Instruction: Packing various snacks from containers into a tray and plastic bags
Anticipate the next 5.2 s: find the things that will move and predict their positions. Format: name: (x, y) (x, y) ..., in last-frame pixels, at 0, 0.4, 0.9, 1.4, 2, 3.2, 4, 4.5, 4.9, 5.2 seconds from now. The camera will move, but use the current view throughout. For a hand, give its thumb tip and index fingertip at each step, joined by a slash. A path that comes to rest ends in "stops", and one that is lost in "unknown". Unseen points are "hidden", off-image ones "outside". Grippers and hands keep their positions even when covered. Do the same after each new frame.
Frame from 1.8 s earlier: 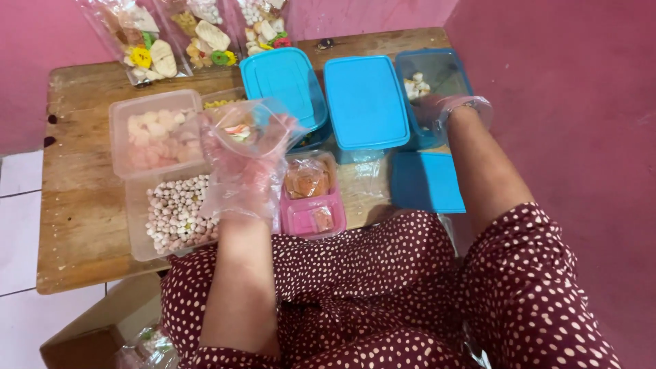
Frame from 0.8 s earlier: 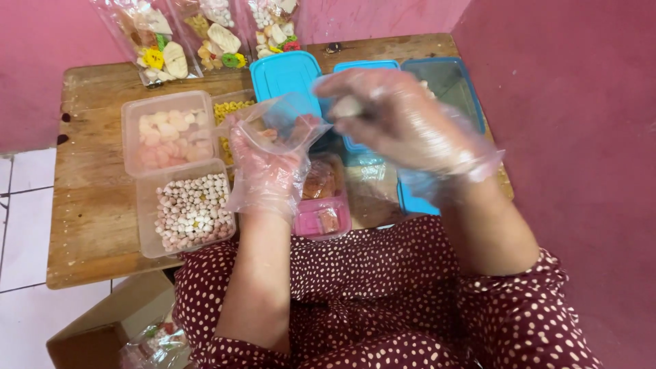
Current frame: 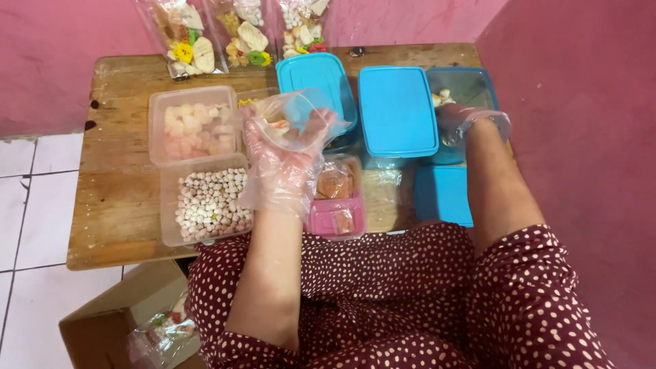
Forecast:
clear plastic bag with snacks: (290, 121) (291, 119) (292, 126) (287, 126) (297, 120) (295, 131) (297, 132) stops
left hand: (244, 112)/(297, 110) (248, 110)/(297, 122) (250, 111)/(293, 108) (244, 114)/(289, 111) (251, 112)/(287, 106) (273, 113)/(307, 97) (252, 114)/(305, 94) (262, 110)/(301, 105) (254, 112)/(305, 116) (258, 113)/(307, 111)
right hand: (444, 120)/(447, 124) (433, 137)/(436, 133) (425, 135)/(431, 132) (431, 134)/(438, 132) (413, 95)/(428, 77) (447, 127)/(454, 115) (448, 106)/(446, 102) (377, 98)/(381, 86) (441, 135)/(446, 134) (444, 144)/(453, 147)

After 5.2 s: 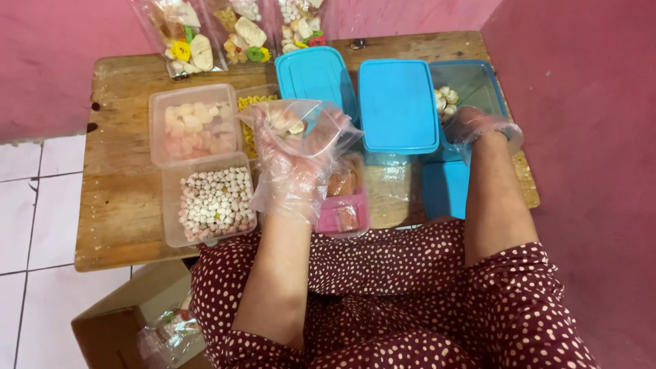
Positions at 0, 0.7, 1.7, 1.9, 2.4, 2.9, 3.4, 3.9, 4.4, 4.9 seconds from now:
blue rectangular lid: (451, 189) (451, 189) (451, 189) (451, 189) (451, 189) (451, 189) (451, 189) (468, 190) (520, 188) (528, 107)
translucent blue container of small snacks: (468, 105) (468, 105) (468, 105) (468, 105) (468, 105) (468, 105) (479, 102) (475, 121) stops
small cream snack piece: hidden hidden (468, 84) (446, 65) hidden hidden hidden hidden hidden hidden
left hand: (255, 112)/(307, 108) (256, 111)/(307, 106) (255, 116)/(304, 110) (259, 113)/(308, 103) (258, 103)/(290, 107) (262, 111)/(297, 111) (262, 107)/(300, 105) (260, 106)/(301, 101) (252, 113)/(299, 104) (248, 114)/(296, 106)
right hand: (448, 137)/(458, 140) (449, 134)/(448, 135) (452, 93)/(455, 88) (437, 71)/(445, 68) (424, 105)/(421, 94) (472, 151)/(480, 131) (451, 143)/(460, 129) (480, 205)/(502, 203) (565, 200)/(572, 201) (521, 145)/(534, 144)

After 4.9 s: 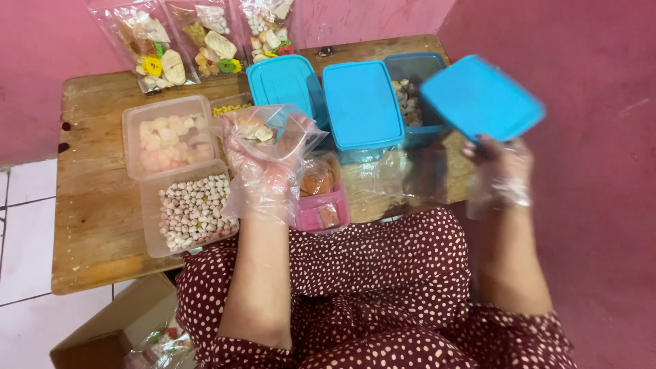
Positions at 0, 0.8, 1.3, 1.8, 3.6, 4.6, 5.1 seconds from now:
clear plastic bag with snacks: (268, 133) (263, 135) (267, 133) (264, 131) (257, 135) (246, 148) (243, 153)
blue rectangular lid: (482, 99) (438, 94) (440, 87) (429, 89) stops
flat empty clear plastic bags: (395, 176) (395, 176) (395, 176) (395, 176) (427, 178) (432, 176) (432, 176)
left hand: (223, 122)/(271, 112) (220, 125)/(263, 114) (222, 120)/(275, 114) (222, 124)/(273, 116) (213, 130)/(265, 121) (191, 139)/(255, 118) (191, 130)/(250, 115)
right hand: (483, 137)/(495, 135) (475, 90)/(494, 94) (472, 101)/(488, 99) (480, 117)/(480, 120) (445, 185)/(441, 174) (359, 151)/(358, 141) (397, 138)/(390, 135)

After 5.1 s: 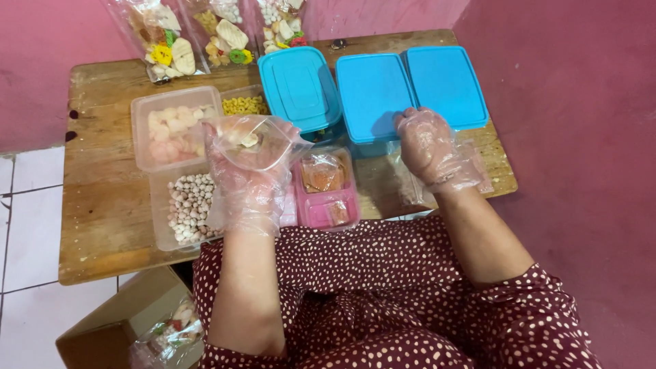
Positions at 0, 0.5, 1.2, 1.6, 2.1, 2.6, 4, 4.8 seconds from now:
clear plastic bag with snacks: (253, 146) (257, 144) (251, 143) (252, 137) (244, 139) (249, 138) (263, 133) (251, 132)
blue rectangular lid: (376, 97) (384, 54) (440, 91) stops
left hand: (202, 121)/(261, 107) (206, 124)/(258, 110) (201, 128)/(244, 115) (199, 131)/(238, 120) (194, 120)/(261, 115) (201, 120)/(268, 117) (257, 126)/(299, 117) (226, 125)/(276, 111)
right hand: (410, 134)/(402, 132) (410, 113)/(409, 103) (484, 126)/(474, 112) (428, 106)/(418, 93) (367, 127)/(367, 124) (374, 130)/(378, 128) (286, 171)/(281, 136) (326, 213)/(305, 143)

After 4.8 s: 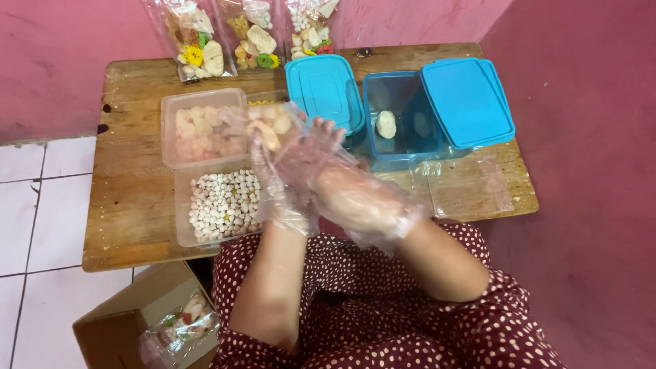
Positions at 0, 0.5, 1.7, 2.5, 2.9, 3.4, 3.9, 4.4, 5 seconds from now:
clear plastic bag with snacks: (279, 136) (257, 143) (194, 153) (194, 158) (192, 156) (210, 152) (231, 150) (231, 142) (237, 144)
blue rectangular lid: (466, 103) (465, 102) (404, 107) stops
turquoise rounded lid: (325, 95) (325, 95) (325, 95) (331, 95) (313, 46) (456, 78) (453, 85) stops
pale oval cracker: (265, 135) (232, 139) (174, 155) (176, 158) (172, 157) (191, 153) (211, 147) (211, 139) (214, 140)
left hand: (256, 128)/(304, 117) (212, 139)/(261, 115) (154, 160)/(204, 121) (157, 165)/(202, 126) (147, 163)/(198, 129) (168, 164)/(217, 129) (190, 157)/(237, 126) (201, 145)/(227, 129) (204, 151)/(222, 141)
right hand: (347, 221)/(333, 152) (471, 153)/(469, 114) (374, 149)/(372, 116) (337, 132)/(336, 134) (347, 100)/(341, 94) (439, 125)/(446, 117) (332, 122)/(333, 111) (332, 134)/(338, 129) (315, 141)/(327, 144)

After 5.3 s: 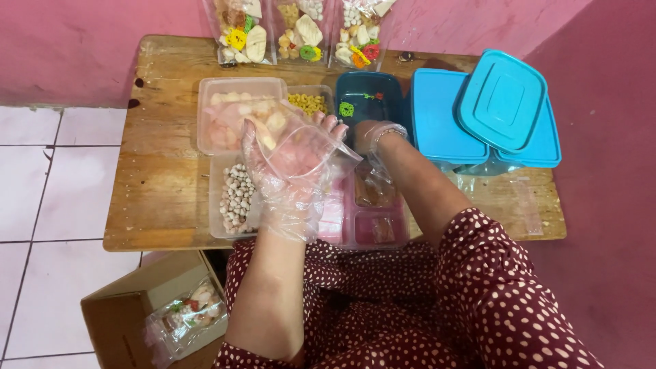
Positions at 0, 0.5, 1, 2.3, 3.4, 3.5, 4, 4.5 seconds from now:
clear plastic bag with snacks: (287, 138) (291, 137) (285, 137) (269, 136) (274, 134) (261, 134) (244, 143) (201, 156)
pale oval cracker: (263, 133) (267, 132) (261, 134) (243, 130) hidden hidden hidden hidden
orange and yellow flower crackers: hidden hidden (357, 124) (262, 122) (264, 121) (249, 124) (234, 137) (184, 150)
green flower cracker: (346, 109) (346, 109) (346, 109) (346, 109) (354, 101) (355, 100) (267, 146) (210, 157)
left hand: (250, 140)/(272, 124) (247, 135)/(276, 115) (241, 129)/(278, 109) (236, 125)/(281, 110) (235, 119)/(282, 100) (226, 125)/(261, 103) (213, 131)/(238, 127) (160, 153)/(183, 143)
right hand: (355, 152)/(362, 151) (362, 149)/(350, 140) (351, 133)/(347, 116) (386, 68)/(386, 62) (359, 116)/(356, 118) (357, 106)/(352, 104) (304, 135)/(280, 138) (331, 149)/(332, 166)

